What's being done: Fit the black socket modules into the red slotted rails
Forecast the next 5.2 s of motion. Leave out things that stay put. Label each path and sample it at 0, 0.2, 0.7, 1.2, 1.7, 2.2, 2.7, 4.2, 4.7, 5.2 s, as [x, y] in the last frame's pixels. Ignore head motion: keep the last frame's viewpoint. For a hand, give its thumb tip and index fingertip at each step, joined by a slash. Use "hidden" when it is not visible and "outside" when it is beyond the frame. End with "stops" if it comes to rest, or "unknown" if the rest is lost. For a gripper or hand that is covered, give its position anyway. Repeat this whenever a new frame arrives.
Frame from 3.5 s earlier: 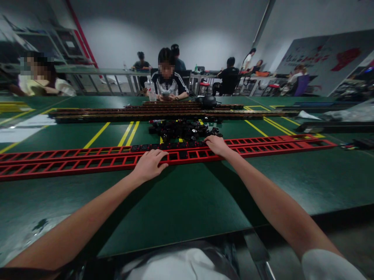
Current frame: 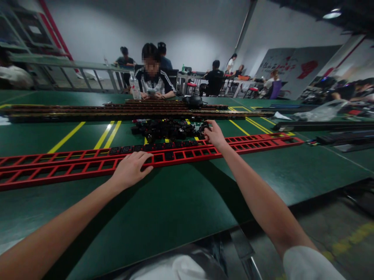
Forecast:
black socket module: hidden [206, 130] [202, 138] [201, 140] [202, 139] [202, 140] [202, 141] [203, 141] hidden hidden

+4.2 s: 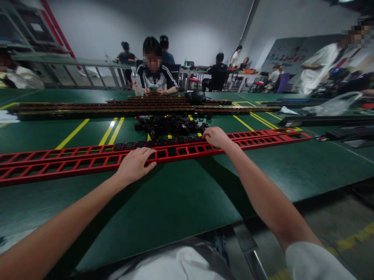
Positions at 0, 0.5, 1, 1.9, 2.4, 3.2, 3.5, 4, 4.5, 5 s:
black socket module: hidden hidden hidden hidden [198, 130] [207, 130] [185, 145] [172, 151] stops
right hand: [207, 136]/[203, 139] [204, 137]/[196, 138] [200, 140]/[195, 142] [173, 134]/[178, 134] [196, 136]/[192, 128] [203, 133]/[205, 129] [186, 150]/[188, 146] [182, 155]/[181, 152] [200, 137]/[199, 134] [188, 137]/[184, 134]

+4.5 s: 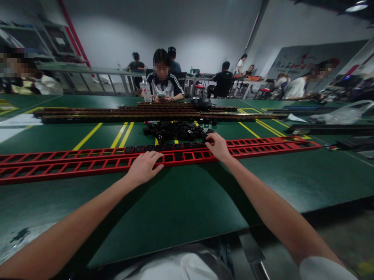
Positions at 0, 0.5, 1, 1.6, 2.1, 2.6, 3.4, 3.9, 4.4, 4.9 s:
black socket module: hidden hidden hidden [191, 149] [202, 148] [199, 145] [187, 155] stops
right hand: [206, 143]/[204, 140] [194, 142]/[190, 139] [162, 139]/[160, 136] [192, 155]/[189, 143] [193, 153]/[194, 141] [198, 144]/[197, 139] [190, 151]/[187, 152] [188, 147]/[188, 152] [186, 149]/[187, 149] [185, 153]/[188, 153]

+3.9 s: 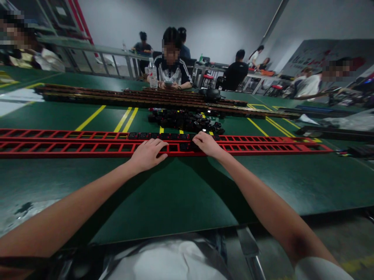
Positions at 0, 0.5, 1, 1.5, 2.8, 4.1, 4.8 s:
black socket module: [193, 145] [192, 146] [188, 146] [183, 146] stops
left hand: [167, 154]/[167, 145] [166, 154]/[167, 145] [166, 154]/[167, 145] [166, 153]/[167, 145] [166, 154]/[167, 145] [158, 153]/[163, 141] [161, 152]/[157, 143]
right hand: [194, 139]/[193, 144] [191, 140]/[192, 140] [190, 144]/[193, 145] [204, 135]/[203, 137] [205, 144]/[205, 134] stops

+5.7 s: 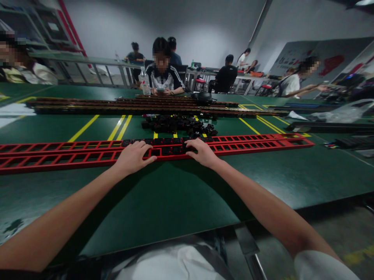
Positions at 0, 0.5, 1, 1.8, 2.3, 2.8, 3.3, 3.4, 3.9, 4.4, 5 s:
black socket module: hidden hidden hidden hidden [158, 128] [168, 136] hidden hidden hidden hidden hidden
left hand: [156, 156]/[152, 149] [157, 156]/[152, 149] [157, 156]/[152, 149] [152, 146]/[151, 145] [156, 132]/[160, 128] [170, 136]/[173, 132] [182, 156]/[186, 145] [182, 160]/[187, 149] [180, 162]/[188, 152] stops
right hand: [187, 153]/[185, 149] [188, 152]/[185, 151] [187, 151]/[184, 152] [187, 152]/[184, 155] [187, 152]/[185, 154] [192, 148]/[189, 136] [198, 147]/[194, 135] [202, 143]/[197, 131] [201, 141]/[197, 141] [203, 146]/[193, 138] [198, 152]/[191, 141]

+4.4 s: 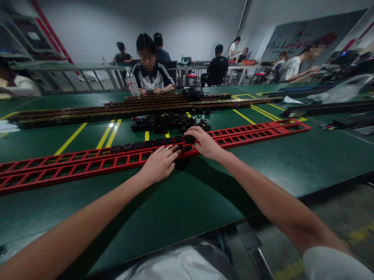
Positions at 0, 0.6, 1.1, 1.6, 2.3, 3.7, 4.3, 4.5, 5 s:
left hand: [174, 162]/[181, 151] [174, 162]/[181, 151] [174, 162]/[181, 151] [174, 163]/[181, 151] [174, 162]/[181, 151] [174, 162]/[180, 151] [174, 162]/[181, 151] [174, 162]/[181, 151] [174, 158]/[174, 139]
right hand: [196, 143]/[184, 136] [191, 149]/[182, 140] [190, 149]/[182, 141] [190, 148]/[182, 140] [190, 148]/[182, 141] [193, 149]/[185, 142] [193, 147]/[186, 139] [193, 141]/[188, 130] [181, 157]/[184, 150]

